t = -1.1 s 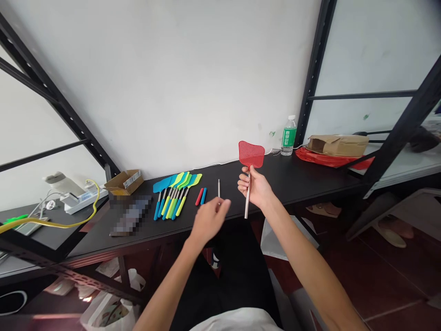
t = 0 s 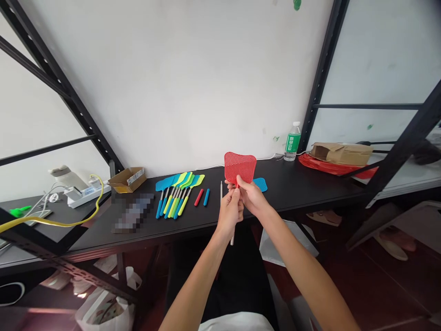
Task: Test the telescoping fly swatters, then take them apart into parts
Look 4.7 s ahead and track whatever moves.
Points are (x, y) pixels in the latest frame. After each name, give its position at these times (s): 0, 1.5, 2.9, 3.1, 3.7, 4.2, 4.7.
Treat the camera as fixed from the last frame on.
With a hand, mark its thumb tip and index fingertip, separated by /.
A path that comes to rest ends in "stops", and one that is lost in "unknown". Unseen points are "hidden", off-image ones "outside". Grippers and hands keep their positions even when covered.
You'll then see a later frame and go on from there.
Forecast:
red fly swatter head: (240, 168) (258, 180) (253, 182) stops
metal telescoping rod: (234, 221) hidden (229, 183) (230, 187) (237, 191) (237, 191) (226, 190)
left hand: (240, 187)/(238, 200) (230, 187)/(231, 181) (230, 193)/(227, 190) (227, 191)/(223, 185) (210, 197)/(208, 190) (188, 200)/(182, 199) (187, 202)/(183, 204)
right hand: (237, 175)/(230, 181) (262, 183)/(265, 182) (263, 182)/(264, 182) (257, 186)/(259, 182) (255, 190)/(255, 185) (250, 187)/(250, 187) (232, 199)/(228, 197)

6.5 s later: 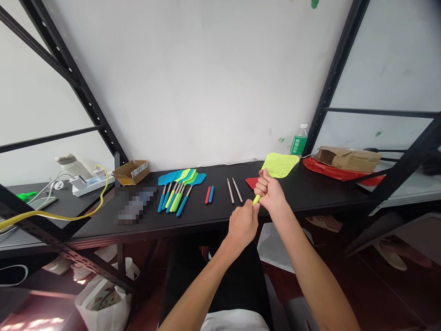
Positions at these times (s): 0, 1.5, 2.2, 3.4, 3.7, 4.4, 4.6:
yellow fly swatter head: (280, 165) (395, 130) (301, 149) (261, 162) (303, 165) (259, 182) (260, 183)
yellow handle grip: (256, 200) (297, 296) (207, 190) (204, 193) stops
metal telescoping rod: (230, 190) (230, 190) (230, 190) (230, 190) (230, 190) (230, 190) (246, 187)
metal telescoping rod: (237, 189) (237, 189) (237, 189) (237, 189) (237, 189) (237, 189) (251, 185)
metal telescoping rod: (263, 188) (329, 223) (269, 198) (249, 228) (240, 238) (240, 197) (240, 191)
left hand: (258, 204)/(255, 215) (288, 290)/(296, 330) (206, 196)/(206, 191) (258, 187)/(257, 202) (249, 202)/(250, 214) unknown
right hand: (264, 165)/(263, 173) (389, 163)/(390, 163) (287, 157)/(277, 160) (254, 165)/(242, 173) (287, 166)/(283, 170) (267, 182)/(270, 184) (250, 194)/(253, 191)

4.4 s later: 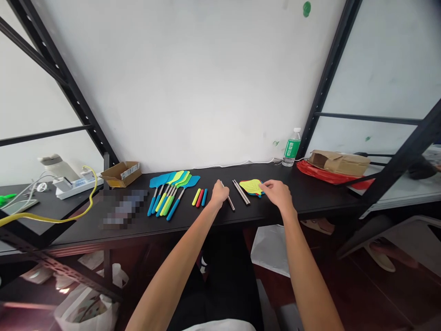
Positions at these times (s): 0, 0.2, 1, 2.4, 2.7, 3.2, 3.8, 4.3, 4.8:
blue fly swatter head: (194, 180) (194, 180) (194, 180) (212, 170) (222, 166) (225, 168) (247, 168) (270, 159) (277, 151)
blue handle grip: (173, 210) (173, 210) (173, 210) (196, 198) (204, 196) (208, 196) (230, 194) (255, 200) (189, 191)
metal telescoping rod: (240, 192) (239, 190) (221, 192) (220, 194) (220, 195) (220, 196) (214, 196) stops
metal telescoping rod: (243, 191) (241, 190) (223, 191) (222, 194) (225, 195) (223, 195) (243, 192) stops
metal telescoping rod: (232, 201) (233, 194) (219, 193) (218, 194) stops
metal telescoping rod: (181, 194) (181, 194) (181, 194) (202, 186) (211, 185) (214, 185) (236, 185) (259, 185) (262, 199)
right hand: (260, 186)/(263, 187) (243, 197)/(246, 194) (223, 201)/(225, 198) (218, 203)/(225, 195) (225, 191)/(227, 192) (224, 199)/(224, 194) (240, 179)/(234, 179) (261, 171)/(263, 174) (271, 165)/(271, 169)

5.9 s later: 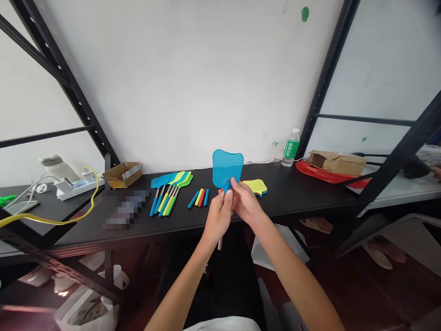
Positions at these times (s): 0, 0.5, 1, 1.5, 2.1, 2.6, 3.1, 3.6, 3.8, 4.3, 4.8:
blue fly swatter head: (227, 168) (240, 166) (264, 185) stops
green fly swatter head: (187, 178) (187, 178) (187, 178) (187, 178) (187, 178) (187, 178) (187, 178) (186, 179) (196, 176) (230, 161) (266, 167)
green handle grip: (170, 206) (170, 206) (170, 206) (170, 206) (170, 206) (170, 206) (174, 203) (178, 200) (188, 197) (223, 191) (249, 204)
metal telescoping rod: (221, 193) (221, 193) (221, 193) (233, 192) (219, 192) stops
metal telescoping rod: (245, 192) (245, 192) (245, 192) (242, 190) (225, 191) (225, 193) (224, 193) (226, 193) (225, 193) (231, 194) (242, 188)
metal telescoping rod: (220, 194) (220, 194) (220, 194) (234, 192) (219, 192) (219, 194) (218, 193) (220, 194) (220, 194) hidden hidden
metal telescoping rod: hidden (223, 254) (215, 226) (220, 205) (217, 192) stops
metal telescoping rod: hidden hidden hidden hidden (176, 192) (176, 192) (176, 192) (181, 192) (191, 188) (226, 180) (255, 190)
right hand: (231, 177)/(232, 188) (244, 171)/(241, 180) (273, 185)/(278, 183) (245, 194)/(246, 189) (224, 203)/(226, 198) (221, 208)/(224, 196) (222, 206)/(224, 194) (226, 207)/(225, 192) (227, 201)/(228, 190) (232, 191)/(231, 188) (260, 168)/(256, 177)

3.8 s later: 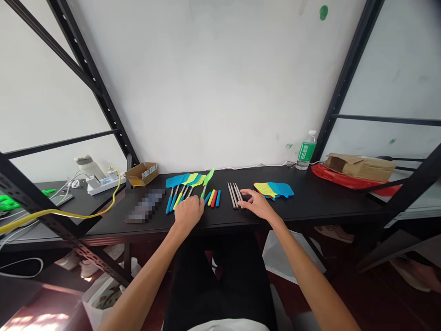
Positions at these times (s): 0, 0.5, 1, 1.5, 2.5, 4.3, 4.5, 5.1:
green fly swatter head: (209, 177) (243, 163) (281, 170) (290, 161) (322, 155) (268, 197) (265, 197) (266, 194)
green handle grip: (202, 197) (236, 192) (262, 206) (269, 213) (201, 190) (205, 199) stops
metal telescoping rod: (238, 194) (244, 196) (258, 189) stops
metal telescoping rod: (205, 188) (239, 181) (268, 193) (278, 190) (286, 197) (240, 199) stops
left hand: (202, 200)/(197, 208) (236, 198)/(233, 204) (262, 212)/(256, 224) (265, 211)/(263, 237) (201, 195)/(200, 194) (239, 181)/(238, 183) (239, 182)/(236, 178) (238, 185)/(237, 183)
right hand: (239, 202)/(240, 192) (244, 192)/(243, 190) (274, 171)/(269, 179) (284, 164)/(281, 174) (311, 165)/(306, 165) (276, 185)/(275, 182) (268, 192)/(271, 184) (273, 187)/(273, 184)

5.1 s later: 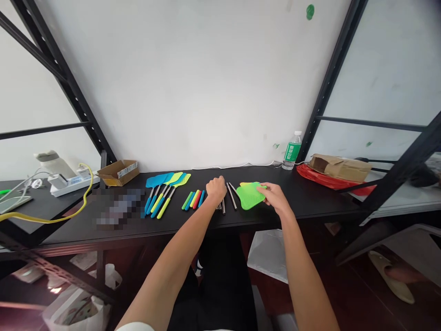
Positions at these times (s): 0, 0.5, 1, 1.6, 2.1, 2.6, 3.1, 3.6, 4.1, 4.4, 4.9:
green fly swatter head: (251, 195) (259, 187) stops
yellow fly swatter: (171, 194) (171, 194) (171, 194) (173, 194) (191, 188) (189, 188) (187, 186) stops
metal telescoping rod: (210, 198) (210, 198) (210, 198) (210, 198) (210, 198) (196, 199) (196, 197) (197, 197) (197, 199) (196, 201) (192, 199)
metal telescoping rod: (234, 188) (234, 188) (236, 193) (216, 193) (216, 195) (210, 194) (207, 194) (201, 197) (201, 198) (199, 200) (196, 198)
metal telescoping rod: (208, 198) (208, 198) (208, 198) (208, 198) (208, 198) (196, 198) (197, 197) (198, 197) (197, 199) (195, 200) (193, 197)
metal telescoping rod: (223, 201) (226, 199) (226, 199) (216, 199) (209, 199) (208, 197) (210, 195) (210, 194) (212, 197) (211, 198) (207, 195)
left hand: (223, 186)/(222, 184) (204, 182)/(204, 181) (173, 203)/(165, 201) (171, 205)/(168, 209) (180, 201)/(179, 203) stops
right hand: (257, 188)/(258, 185) (266, 190)/(267, 190) (240, 201)/(242, 198) (223, 203)/(220, 200) (218, 204)/(220, 196) (203, 218)/(201, 207) (207, 213)/(206, 210) (211, 209)/(209, 206) (214, 215)/(208, 202) (215, 214)/(207, 203) (207, 211)/(202, 208)

